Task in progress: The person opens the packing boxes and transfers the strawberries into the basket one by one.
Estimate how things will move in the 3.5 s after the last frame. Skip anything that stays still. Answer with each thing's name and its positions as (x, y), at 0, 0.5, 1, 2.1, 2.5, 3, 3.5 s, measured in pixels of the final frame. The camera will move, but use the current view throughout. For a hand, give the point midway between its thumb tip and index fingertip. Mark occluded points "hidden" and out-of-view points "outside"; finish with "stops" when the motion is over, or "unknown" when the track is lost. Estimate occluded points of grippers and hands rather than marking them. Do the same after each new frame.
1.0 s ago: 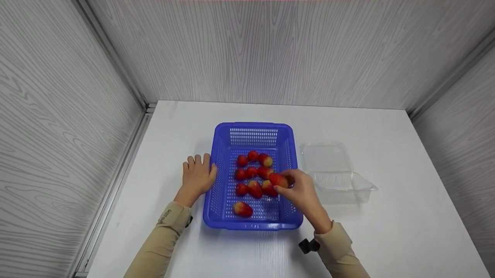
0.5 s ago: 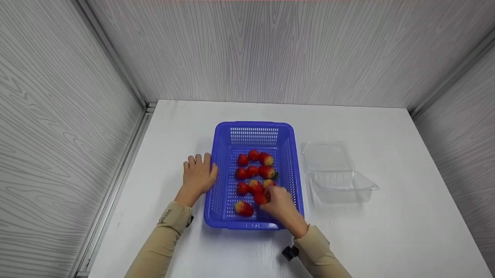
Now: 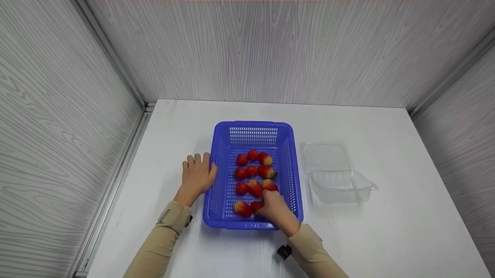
clear plastic clamshell box: (335, 173) (335, 173) (335, 173) (335, 173) (335, 173) (341, 201) (329, 183)
right hand: (256, 202) (254, 197) (285, 180) (293, 182) (295, 181) (330, 217) (313, 206)

